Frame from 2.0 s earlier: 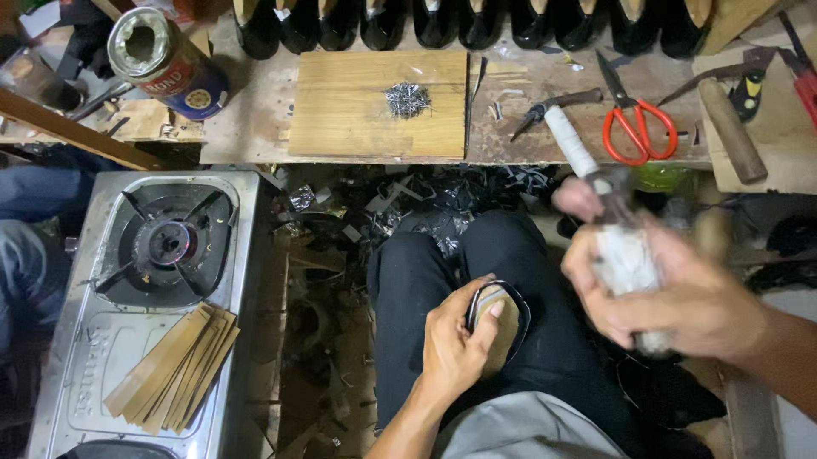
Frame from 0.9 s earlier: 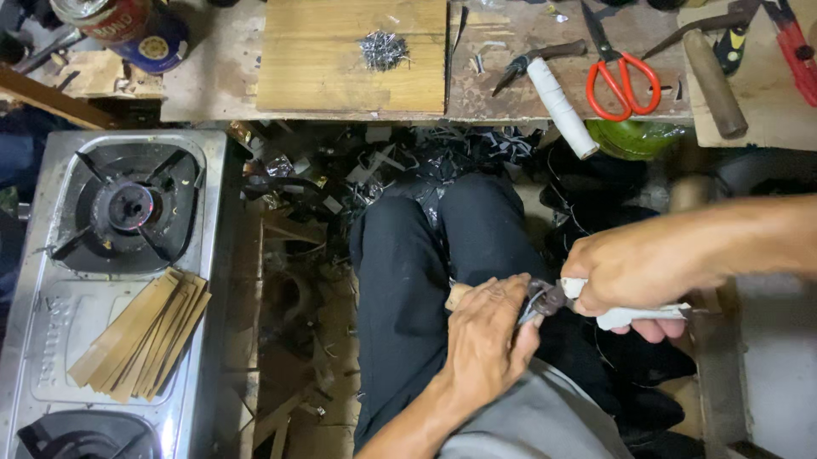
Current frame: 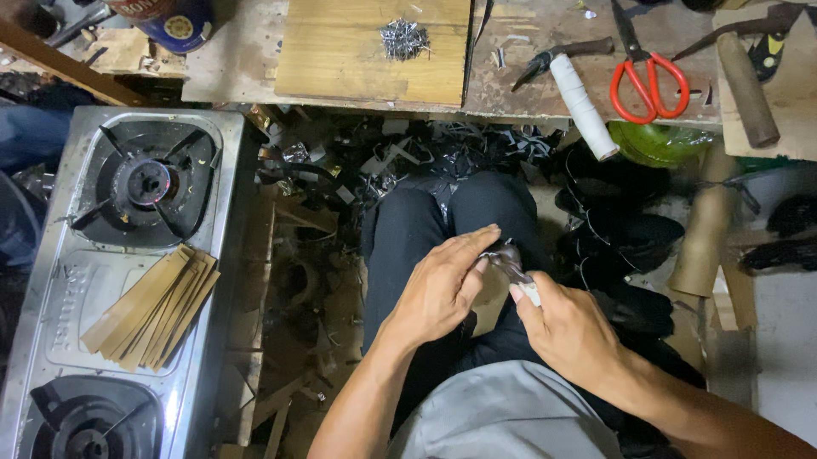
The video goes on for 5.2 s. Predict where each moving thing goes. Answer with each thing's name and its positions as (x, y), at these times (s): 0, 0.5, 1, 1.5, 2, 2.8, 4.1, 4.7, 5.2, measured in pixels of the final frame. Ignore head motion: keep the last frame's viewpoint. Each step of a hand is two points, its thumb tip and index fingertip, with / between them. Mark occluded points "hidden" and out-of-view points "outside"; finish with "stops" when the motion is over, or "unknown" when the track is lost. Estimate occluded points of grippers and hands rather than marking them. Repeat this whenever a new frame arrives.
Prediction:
black shoe on wooden last: (490, 283) (493, 292) (485, 290) (475, 291) (473, 296) (461, 290) (463, 248) (449, 263) (449, 270)
pincers with white-wrapped handles: (523, 283) (532, 281) (532, 289) (515, 290) (506, 289) (488, 285) (547, 374) stops
left hand: (477, 267)/(493, 232) (483, 259)/(494, 234) (481, 247)/(492, 238) (472, 249)/(471, 237) (461, 263)/(466, 232) (446, 265)/(450, 221) (390, 245)/(424, 227) (407, 256)/(410, 247) (404, 265)/(410, 255)
right hand: (516, 295)/(526, 293) (523, 289)/(536, 290) (523, 296)/(536, 296) (506, 290)/(519, 293) (497, 285)/(507, 296) (484, 289)/(492, 286) (501, 293)/(519, 251) (492, 305)/(499, 261) (487, 310)/(503, 276)

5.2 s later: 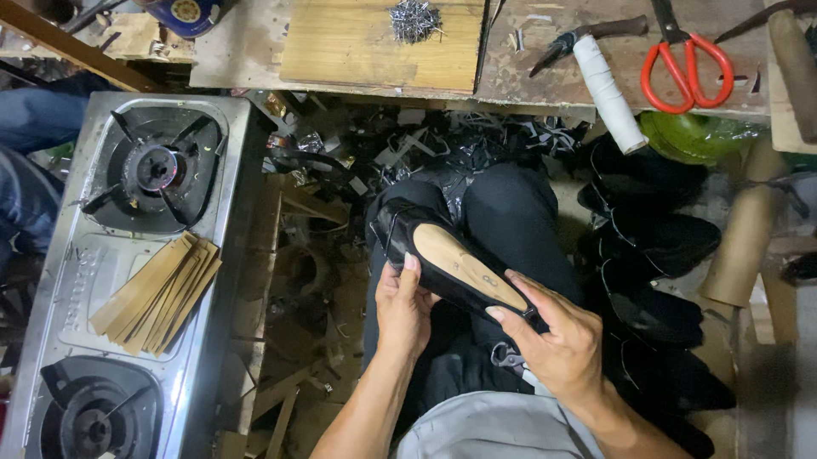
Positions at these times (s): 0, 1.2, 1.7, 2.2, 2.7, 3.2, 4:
black shoe on wooden last: (457, 265) (488, 351) (499, 362) (507, 256) (477, 238) (465, 246) (473, 240)
pincers with white-wrapped handles: (526, 370) (526, 370) (526, 370) (537, 372) (588, 328) (553, 260) (541, 240)
left hand: (410, 258)/(417, 248) (440, 327)/(439, 328) (442, 334)/(503, 327) (497, 310)/(473, 269) (509, 270)/(492, 234) (508, 270)/(492, 243) (512, 264)/(503, 232)
right hand: (495, 310)/(514, 275) (543, 329)/(541, 327) (545, 334)/(527, 318) (531, 351)/(535, 327) (566, 347)/(567, 321) (541, 250)/(536, 253) (547, 253)/(557, 247)

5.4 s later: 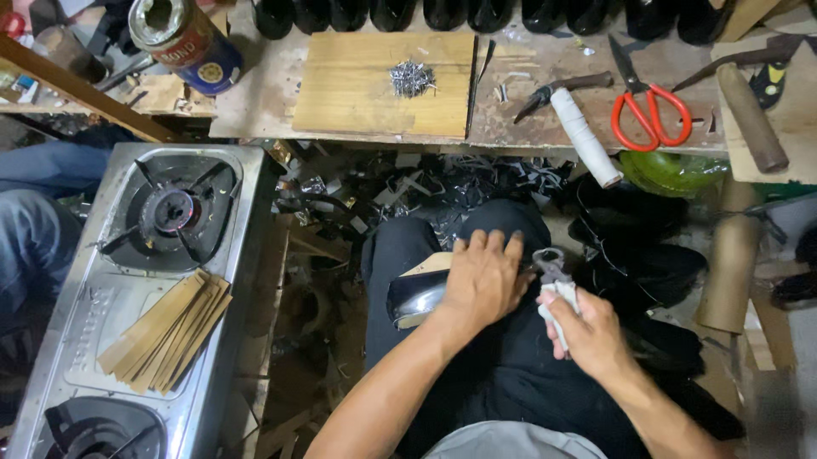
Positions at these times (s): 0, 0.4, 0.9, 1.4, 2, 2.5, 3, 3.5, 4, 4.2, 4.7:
black shoe on wooden last: (449, 283) (473, 229) (464, 244) (474, 252) (466, 249) (469, 243) (469, 241) (462, 238) (469, 236) (471, 235) (464, 237)
pincers with white-wrapped handles: (557, 293) (518, 315) (461, 319) (481, 328) (466, 309) (471, 323) (479, 302) (468, 289) (471, 291) (474, 294) (475, 280)
left hand: (528, 277)/(515, 237) (435, 252)/(414, 220) (426, 297)/(418, 270) (436, 312)/(435, 286) (435, 296)/(434, 264) (439, 286)/(436, 255) (440, 292)/(436, 260) (419, 274)/(419, 252) (439, 264)/(428, 259) (438, 267)/(430, 254) (426, 273)/(420, 241)
right hand: (553, 299)/(542, 305) (515, 323)/(495, 306) (467, 325)/(454, 315) (481, 341)/(471, 306) (478, 328)/(474, 297) (471, 329)/(455, 316) (484, 310)/(477, 304) (466, 294)/(460, 270) (475, 300)/(479, 292) (476, 301)/(476, 287) (468, 287)/(477, 286)

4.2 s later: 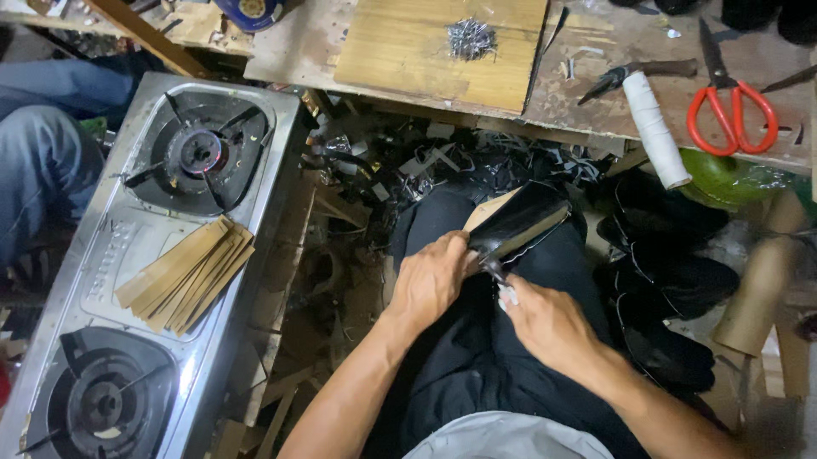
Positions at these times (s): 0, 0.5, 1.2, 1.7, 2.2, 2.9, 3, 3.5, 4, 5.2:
black shoe on wooden last: (511, 227) (502, 227) (492, 234) (521, 253) (491, 268) (515, 307) (523, 306) (544, 311) (539, 316) (549, 321)
pincers with white-wrapped handles: (504, 288) (508, 275) (591, 242) (650, 281) (589, 346) (598, 304) (590, 310) (590, 289) (592, 304) (609, 295)
left hand: (471, 255)/(464, 240) (457, 259)/(454, 225) (440, 263)/(442, 230) (436, 256)/(415, 212) (431, 254)/(442, 230) (527, 282)/(505, 229) (540, 285)/(520, 233) (563, 296)/(551, 241) (550, 277)/(557, 238) (569, 283)/(566, 246)
right hand: (506, 295)/(506, 281) (499, 281)/(509, 281) (566, 243)/(571, 242) (581, 296)/(601, 267) (544, 327)/(578, 310) (590, 318)/(576, 302) (586, 323)/(574, 310) (620, 310)/(584, 270) (592, 321)/(588, 282) (628, 322)/(603, 280)

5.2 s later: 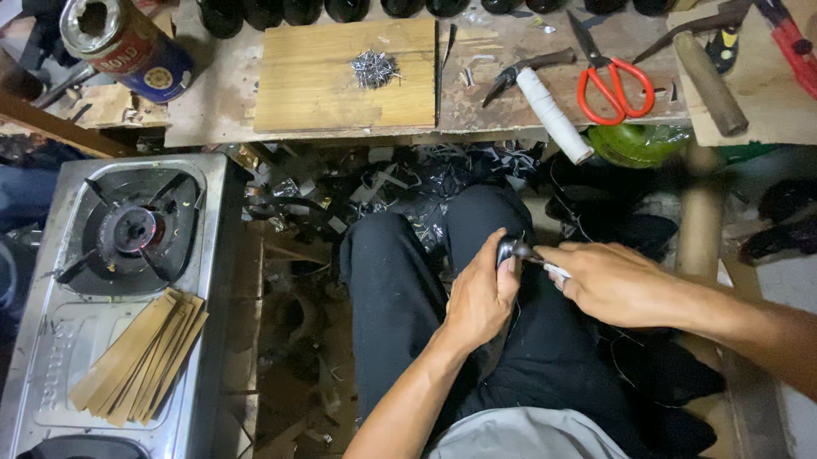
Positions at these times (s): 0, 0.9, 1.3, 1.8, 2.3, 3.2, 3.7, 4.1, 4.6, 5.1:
black shoe on wooden last: (502, 303) (497, 309) (499, 310) (492, 311) (494, 313) (503, 310) (490, 314) (490, 315) (487, 315) (480, 315)
pincers with white-wrapped handles: (549, 265) (538, 267) (540, 273) (527, 281) (527, 285) (549, 291) (527, 301) (526, 298) (523, 336) (536, 387)
left hand: (509, 263)/(500, 230) (499, 260)/(499, 230) (501, 257)/(497, 234) (494, 253)/(497, 233) (496, 256)/(503, 234) (506, 286)/(501, 249) (493, 263)/(498, 250) (487, 265)/(495, 248) (478, 262)/(482, 247) (461, 253)/(466, 240)
right hand: (570, 286)/(541, 254) (559, 289)/(535, 242) (546, 292)/(529, 243) (532, 298)/(525, 253) (533, 296)/(532, 259) (542, 303)/(545, 301) (523, 311)/(531, 316) (518, 308)/(532, 316) (521, 350)/(522, 322) (645, 99)/(681, 67)

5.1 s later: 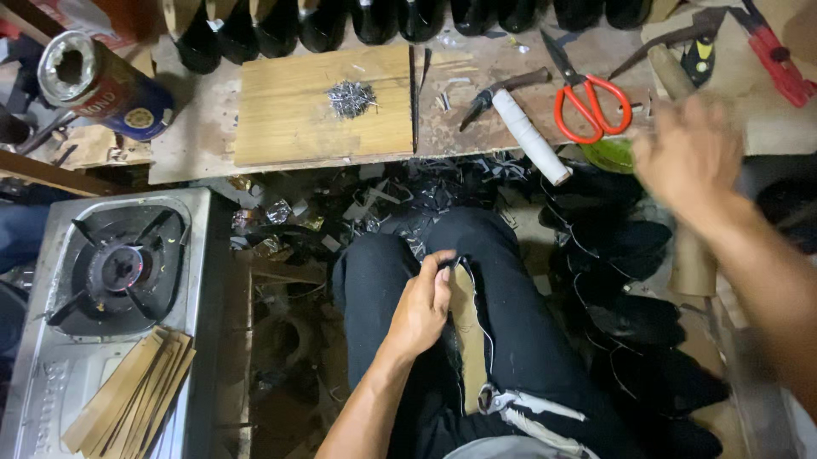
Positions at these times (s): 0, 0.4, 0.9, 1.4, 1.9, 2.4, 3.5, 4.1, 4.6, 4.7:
black shoe on wooden last: (467, 334) (459, 327) (463, 332) (466, 332) (465, 327) (465, 331) (457, 328) (437, 337) (464, 343) (469, 346)
pincers with white-wrapped handles: (526, 412) (526, 412) (526, 412) (526, 412) (526, 412) (526, 412) (526, 412) (521, 419) (549, 352) (540, 353)
wooden-handled cobbler's hammer: (670, 73) (669, 46) (500, 290) (499, 277) (592, 342) (496, 290) (704, 87) (713, 106) stops
left hand: (445, 272)/(451, 258) (405, 248)/(451, 249) (401, 245)/(459, 245) (406, 246)/(464, 242) (398, 245)/(461, 238) (399, 246)/(457, 238) (429, 258)/(446, 246) (424, 293)/(423, 271) (466, 311)/(456, 279) (475, 320)/(464, 285)
right hand: (618, 114)/(652, 81) (642, 49)/outside (495, 313)/(509, 286) (504, 314)/(508, 283) (513, 330)/(514, 293) (501, 323)/(507, 283) (693, 97)/(693, 55) (526, 424)/(508, 409) (540, 382)/(512, 345) (536, 374)/(518, 365)

